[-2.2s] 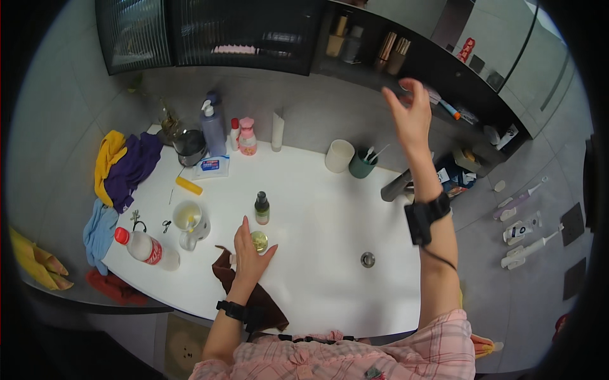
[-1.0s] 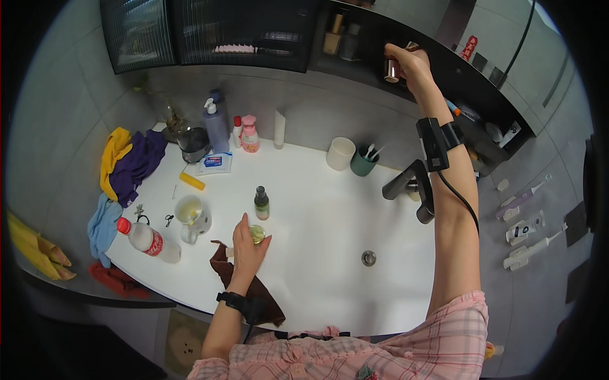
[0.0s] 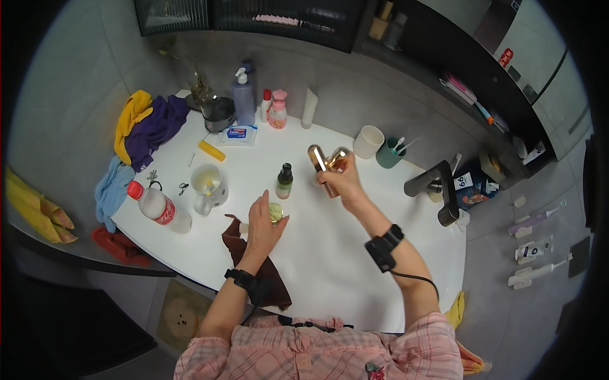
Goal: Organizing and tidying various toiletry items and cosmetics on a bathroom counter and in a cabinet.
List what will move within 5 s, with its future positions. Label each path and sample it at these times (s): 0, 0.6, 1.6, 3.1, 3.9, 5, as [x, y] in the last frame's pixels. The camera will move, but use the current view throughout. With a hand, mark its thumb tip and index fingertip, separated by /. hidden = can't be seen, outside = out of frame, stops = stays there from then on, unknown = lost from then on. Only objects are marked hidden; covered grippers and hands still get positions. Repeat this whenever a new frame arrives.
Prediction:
rose-gold cosmetic bottle: [322, 169] [290, 164] [300, 175] stops
gold cosmetic bottle: [337, 159] [300, 151] stops
beige foundation bottle with gold cap: [380, 23] [380, 23] [380, 23] [355, 124] [312, 157] [312, 157]
lilac bottle with silver cap: [395, 31] [395, 31] [395, 31] [395, 31] [395, 31] [408, 68]
small clear bottle: hidden hidden hidden [380, 24] [380, 24] [412, 90]
small green jar with gold lid: [274, 213] [273, 215] [267, 201] [271, 202] [270, 201] [265, 199]
left hand: [286, 219]/[266, 192] [285, 221]/[263, 193] [269, 215]/[255, 191] [274, 217]/[262, 190] [274, 216]/[262, 191] [270, 210]/[255, 194]
right hand: [321, 176]/[335, 156] [293, 174]/[307, 145] [295, 192]/[302, 176] [345, 134]/[356, 119] [383, 89]/[393, 83] [422, 68]/[419, 71]

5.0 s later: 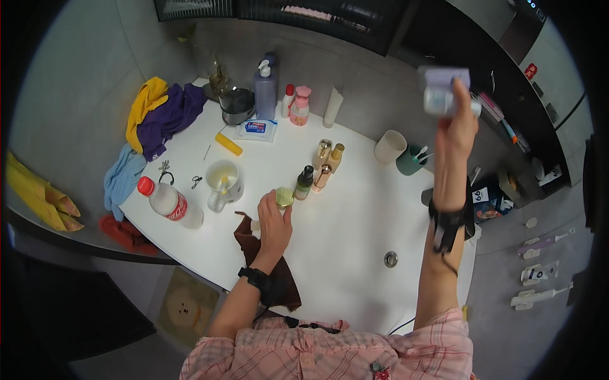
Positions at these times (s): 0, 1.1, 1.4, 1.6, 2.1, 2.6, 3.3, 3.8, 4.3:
lilac bottle with silver cap: [445, 79] [291, 205] stops
small clear bottle: [447, 103] [306, 220] stops
pink plastic case: [489, 106] [489, 106] [489, 106] [489, 106] [489, 106] [489, 106] [489, 106] [481, 94] [480, 90]
left hand: [287, 209]/[274, 191] [274, 214]/[272, 190] [274, 213]/[270, 191] [269, 214]/[265, 193] [273, 213]/[268, 193] [277, 210]/[271, 190] [271, 208]/[263, 188] stops
right hand: [459, 81]/[455, 83] [296, 229]/[305, 216] [308, 235]/[313, 220] [399, 158]/[401, 148] [435, 61]/[437, 59] [336, 210]/[340, 204] [457, 106]/[474, 86] [456, 101]/[459, 92] [476, 90]/[478, 90]

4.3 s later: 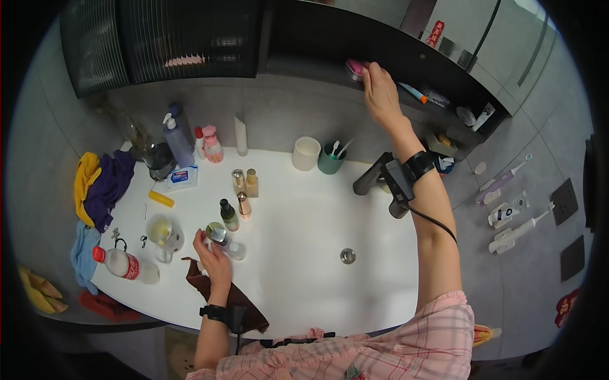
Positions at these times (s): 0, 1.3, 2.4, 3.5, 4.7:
pink plastic case: [358, 69] [234, 265] stops
light blue tube with orange cap: [413, 92] [413, 92] [374, 110] [347, 144] [174, 272]
blue floss pick box: [437, 98] [437, 98] [437, 98] [369, 116] [192, 262]
left hand: [212, 247]/[200, 232] [202, 252]/[192, 240] [363, 125]/[366, 141] [354, 126]/[366, 133] [185, 260]/[179, 256]
right hand: [363, 69]/[367, 69] [237, 293]/[241, 280] [389, 121]/[390, 118] [380, 126]/[382, 89] [310, 233]/[305, 232]

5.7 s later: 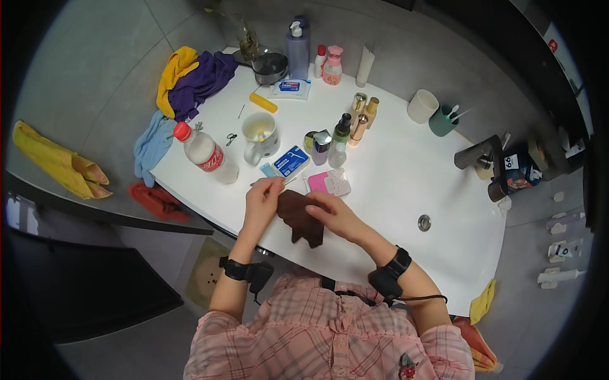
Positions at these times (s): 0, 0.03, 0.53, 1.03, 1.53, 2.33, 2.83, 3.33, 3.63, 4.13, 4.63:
brown cloth: [300, 216] [298, 215] [496, 76] [494, 61] [453, 39] [481, 55] [501, 75] [448, 41] [501, 81] [489, 66] [478, 59]
left hand: [282, 184]/[283, 181] [278, 182]/[280, 180] [290, 187]/[292, 181] [288, 197]/[291, 187] [291, 194]/[291, 183] [288, 190]/[291, 188] [274, 213]/[280, 211] [260, 205]/[267, 206] [263, 200]/[269, 199] [293, 116]/[310, 103] [395, 35]/[412, 21]
right hand: [308, 209]/[304, 201] [311, 206]/[304, 200] [512, 60]/[495, 40] [493, 46]/[486, 39] [447, 14]/[452, 18] [473, 33]/[477, 25] [500, 57]/[500, 52] [451, 31]/[455, 23] [491, 67]/[498, 55] [483, 60]/[488, 45] [475, 50]/[477, 39]

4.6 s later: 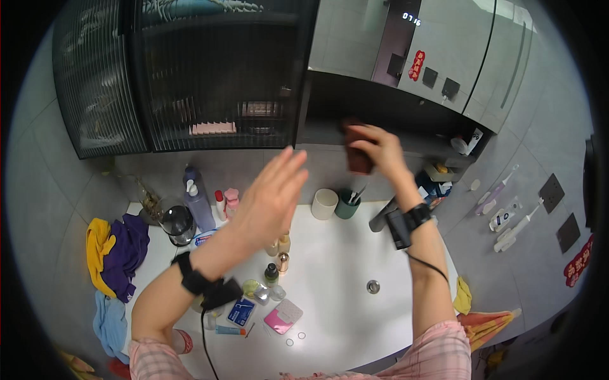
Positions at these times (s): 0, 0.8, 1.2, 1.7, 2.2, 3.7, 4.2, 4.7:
brown cloth: [358, 147] [342, 136] [349, 126] [351, 224] [382, 300] outside [412, 361] [384, 311]
Coca-Cola bottle with red cap: [181, 341] [181, 341] [181, 341] [166, 344] [127, 300] [134, 271] stops
left hand: [287, 192]/[298, 172] [263, 197]/[270, 182] [160, 317]/[149, 309] [148, 331]/[141, 345] [137, 297]/[115, 282] [240, 370]/[229, 358] [240, 356]/[235, 345] [178, 369]/[173, 361]
right hand: [353, 143]/[352, 128] [329, 117]/[328, 111] [339, 108]/[338, 100] [382, 197]/[358, 189] [402, 297]/[392, 288] outside/[427, 376] [435, 354]/[427, 345] [404, 292]/[388, 290]

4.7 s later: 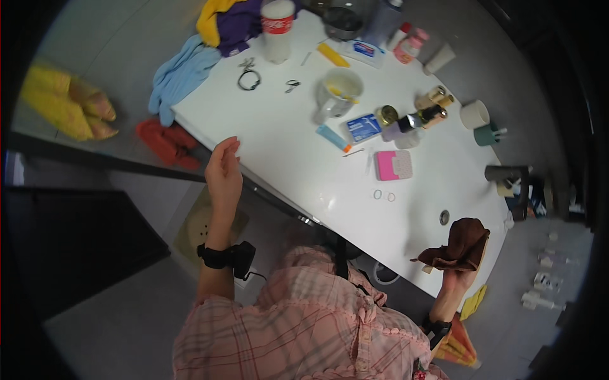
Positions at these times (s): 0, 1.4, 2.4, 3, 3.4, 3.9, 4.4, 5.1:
brown cloth: [459, 246] [445, 243] [440, 240] [539, 153] [528, 73] [554, 133] [557, 160] [559, 160]
round washing machine door: hidden [238, 195] [240, 211] [264, 217] hidden hidden hidden hidden
left hand: [233, 150]/[235, 138] [262, 231]/[247, 227] [260, 227]/[247, 218] [284, 172]/[279, 157] [273, 156]/[272, 148] [276, 147]/[273, 140] [447, 111]/[459, 100] [520, 77]/[536, 71]
right hand: [487, 245]/[477, 232] [466, 228]/[455, 223] [465, 226]/[452, 218] [554, 143]/[554, 135] [525, 55]/[524, 49] [556, 117]/[557, 118] [560, 145]/[559, 140] [562, 147]/[563, 142]

